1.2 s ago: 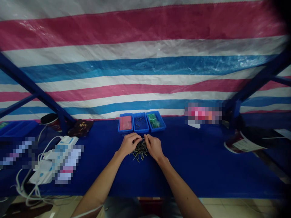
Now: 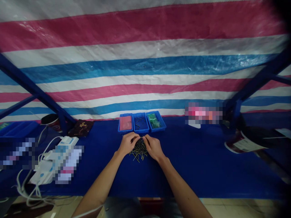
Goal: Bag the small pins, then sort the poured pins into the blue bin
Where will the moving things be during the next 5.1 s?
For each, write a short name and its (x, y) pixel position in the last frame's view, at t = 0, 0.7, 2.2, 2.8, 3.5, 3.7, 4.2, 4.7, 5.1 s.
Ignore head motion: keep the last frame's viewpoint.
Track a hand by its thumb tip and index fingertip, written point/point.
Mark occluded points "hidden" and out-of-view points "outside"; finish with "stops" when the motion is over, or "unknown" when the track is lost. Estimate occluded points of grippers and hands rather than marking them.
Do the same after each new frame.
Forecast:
small thin pin: (141, 137) (151, 131) hidden hidden hidden hidden hidden hidden hidden
right hand: (144, 138)/(144, 143) (153, 134)/(151, 133) (147, 137)/(146, 140) (144, 139)/(141, 140) (144, 138)/(140, 139) (144, 138)/(142, 139) (144, 138)/(141, 139) (144, 138)/(142, 140) (144, 138)/(143, 141)

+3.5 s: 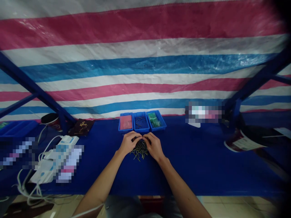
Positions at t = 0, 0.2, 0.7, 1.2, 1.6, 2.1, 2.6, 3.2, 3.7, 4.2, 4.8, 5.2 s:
small thin pin: (142, 137) (142, 137) (142, 137) (142, 137) (142, 137) (142, 137) (142, 137) (141, 137) (142, 137) (143, 137) (148, 125) hidden
left hand: (142, 138)/(142, 137) (141, 137)/(142, 137) (141, 137)/(142, 137) (141, 137)/(142, 137) (142, 137)/(142, 138) (141, 137)/(142, 138) (141, 137)/(141, 138) (141, 136)/(141, 138) (141, 137)/(141, 137) (141, 137)/(141, 138) (134, 132)/(135, 133) (135, 132)/(136, 134)
right hand: (144, 137)/(141, 138) (144, 137)/(142, 138) (144, 137)/(142, 138) (145, 137)/(143, 139) (145, 137)/(143, 140) (145, 137)/(144, 141) (145, 137)/(143, 139) (143, 138)/(143, 139) (145, 137)/(144, 142) (146, 136)/(148, 145) (149, 126)/(148, 125) (145, 137)/(144, 137)

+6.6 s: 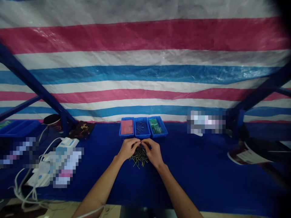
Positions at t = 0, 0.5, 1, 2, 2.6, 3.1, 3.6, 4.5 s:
small thin pin: (141, 142) (141, 142) (141, 141) (141, 141) (142, 141) (141, 140) (141, 140) (154, 131)
right hand: (143, 143)/(141, 143) (144, 142)/(140, 144) (144, 142)/(142, 144) (144, 142)/(143, 141) (145, 142)/(143, 144) (144, 142)/(143, 141) (145, 141)/(143, 142) (154, 133)/(152, 134)

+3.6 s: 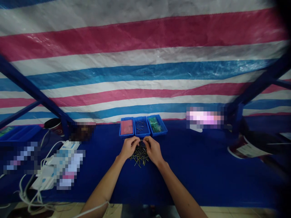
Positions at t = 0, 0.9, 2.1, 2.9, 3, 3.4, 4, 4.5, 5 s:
small thin pin: (141, 140) (153, 130) hidden hidden hidden hidden hidden hidden hidden
small thin pin: hidden hidden (147, 147) (141, 141) stops
right hand: (145, 141)/(143, 141) (153, 132)/(151, 133) (150, 145)/(148, 147) (144, 143)/(141, 143) (144, 142)/(141, 143) (145, 141)/(145, 147) (145, 142)/(143, 142) (145, 141)/(145, 147) (145, 142)/(143, 143)

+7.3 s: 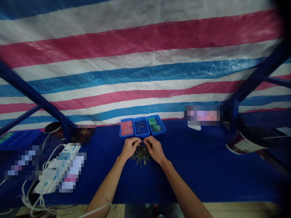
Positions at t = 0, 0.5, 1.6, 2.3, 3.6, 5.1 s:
left hand: (141, 140)/(142, 144) (141, 140)/(142, 144) (141, 141)/(142, 144) (141, 141)/(142, 144) (135, 135)/(137, 139) (143, 144)/(145, 143)
right hand: (146, 141)/(144, 143) (146, 140)/(146, 146) (144, 142)/(142, 143) (145, 141)/(144, 144) (149, 141)/(150, 144) (147, 143)/(144, 145)

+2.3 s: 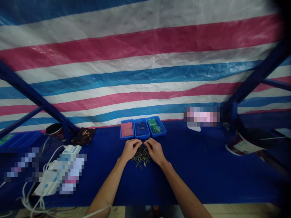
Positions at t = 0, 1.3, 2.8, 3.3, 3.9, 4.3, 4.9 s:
left hand: (142, 142)/(142, 145) (136, 137)/(138, 140) (144, 145)/(145, 144) stops
right hand: (146, 142)/(144, 146) (150, 143)/(150, 145) (147, 145)/(145, 146) (146, 145)/(144, 144) (147, 144)/(144, 145) (146, 145)/(144, 146) (147, 143)/(147, 147)

